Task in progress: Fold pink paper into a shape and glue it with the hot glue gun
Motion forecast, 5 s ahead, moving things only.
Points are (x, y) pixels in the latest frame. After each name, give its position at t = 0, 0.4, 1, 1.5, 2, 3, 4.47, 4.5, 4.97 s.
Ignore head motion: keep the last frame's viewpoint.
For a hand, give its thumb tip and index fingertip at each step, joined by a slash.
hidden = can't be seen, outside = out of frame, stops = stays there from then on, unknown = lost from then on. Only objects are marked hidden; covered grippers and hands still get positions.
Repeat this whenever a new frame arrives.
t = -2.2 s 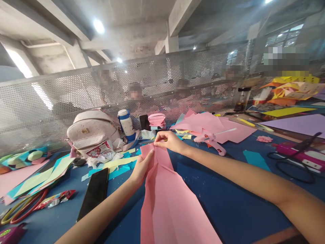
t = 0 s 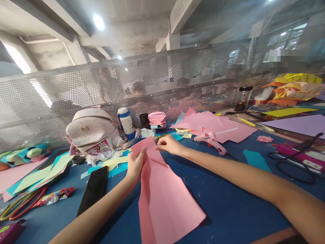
folded pink paper sheet: (161, 188) (160, 187) (166, 186) (169, 189) (166, 194) (170, 191) (175, 186) (175, 186) (171, 184)
left hand: (148, 147)/(144, 157) (145, 146)/(144, 150) (147, 146)/(146, 152) (152, 148)/(152, 153) (157, 151)/(155, 156) (161, 155)/(158, 152) (159, 155)/(157, 149) (159, 155)/(157, 149) (159, 158)/(156, 151)
right hand: (153, 149)/(158, 150) (152, 153)/(160, 154) (153, 148)/(155, 147) (155, 137)/(158, 142) (150, 148)/(151, 147) (154, 145)/(152, 140) (168, 154)/(166, 156) (168, 153)/(166, 156) (165, 155)/(164, 155)

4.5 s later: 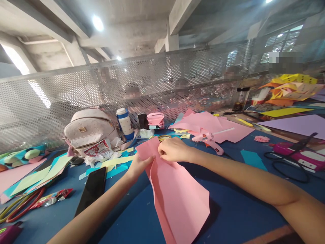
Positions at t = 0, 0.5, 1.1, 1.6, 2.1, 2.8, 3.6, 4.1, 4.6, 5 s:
folded pink paper sheet: (173, 186) (168, 184) (157, 176) (153, 182) (165, 171) (151, 151) (168, 165) (164, 163) stops
left hand: (157, 155)/(155, 149) (157, 158)/(154, 152) (153, 155)/(153, 153) (147, 165)/(161, 171) (148, 168)/(147, 153) (165, 162)/(160, 157) (155, 178)/(158, 168) (154, 197)/(162, 182) (151, 191)/(160, 187) (155, 189)/(160, 180)
right hand: (165, 154)/(164, 157) (163, 155)/(162, 155) (164, 165)/(165, 163) (170, 171)/(173, 168) (176, 170)/(175, 172) (161, 166)/(159, 167) (176, 199)/(161, 182) (172, 184)/(161, 182) (172, 181)/(161, 179) (172, 182)/(162, 178)

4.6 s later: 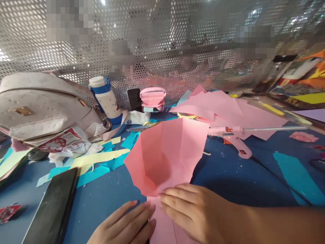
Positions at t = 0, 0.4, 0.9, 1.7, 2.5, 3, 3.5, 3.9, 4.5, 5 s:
folded pink paper sheet: (167, 172) (165, 174) (166, 173) (163, 166) (161, 174) (157, 171) (163, 176) (165, 174) (169, 175) (164, 175)
left hand: (140, 232)/(158, 220) (149, 233)/(157, 207) outside/(160, 210) outside/(160, 213) outside/(151, 216) outside/(152, 218) (140, 243)/(144, 212) (143, 243)/(145, 203) outside/(147, 204) outside/(144, 204)
right hand: (179, 220)/(159, 208) (178, 221)/(160, 206) (165, 212)/(162, 204) (161, 201)/(163, 201) (169, 218)/(163, 211) (158, 198)/(158, 199) (166, 207)/(161, 205) (167, 208)/(158, 205) (161, 218)/(153, 209) (161, 217)/(152, 207)

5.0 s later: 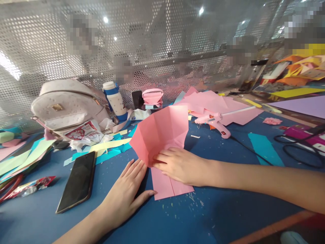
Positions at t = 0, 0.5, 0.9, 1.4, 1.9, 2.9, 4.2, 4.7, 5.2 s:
folded pink paper sheet: (164, 146) (161, 152) (162, 150) (163, 150) (164, 149) (163, 148) (167, 153) (168, 154) (169, 159)
left hand: (153, 190)/(150, 165) (157, 200)/(162, 183) (160, 201)/(167, 180) (171, 194)/(167, 173) (160, 177)/(166, 170) (176, 205)/(173, 167) (171, 193)/(171, 164) (170, 189)/(170, 164) (170, 190)/(172, 161)
right hand: (162, 171)/(156, 167) (171, 194)/(162, 186) (181, 181)/(168, 178) (182, 172)/(173, 176) (182, 166)/(171, 169) (182, 168)/(169, 165) (182, 146)/(173, 144) unknown

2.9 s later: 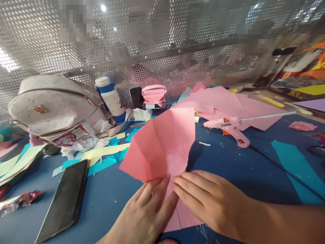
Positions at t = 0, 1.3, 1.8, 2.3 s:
folded pink paper sheet: (166, 164) (170, 171) (172, 172) (174, 179)
left hand: outside/(179, 190) (176, 234)/(176, 186) (175, 226)/(175, 185) (175, 227)/(177, 182)
right hand: (192, 200)/(173, 191) (190, 162)/(178, 157) unknown

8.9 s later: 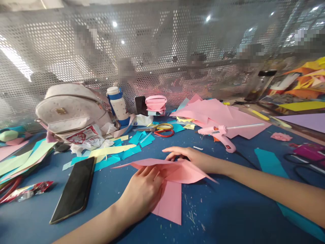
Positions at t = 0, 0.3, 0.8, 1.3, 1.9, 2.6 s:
folded pink paper sheet: (170, 175) (167, 183) (170, 174) (162, 177) (161, 164) (165, 165)
left hand: (163, 180)/(169, 171) (155, 186)/(165, 180) (159, 180)/(165, 165) unknown
right hand: (178, 159)/(163, 150) (173, 157)/(156, 151) (196, 190)/(182, 155) (184, 161)/(177, 156) (178, 155)/(172, 150) (185, 181)/(182, 184)

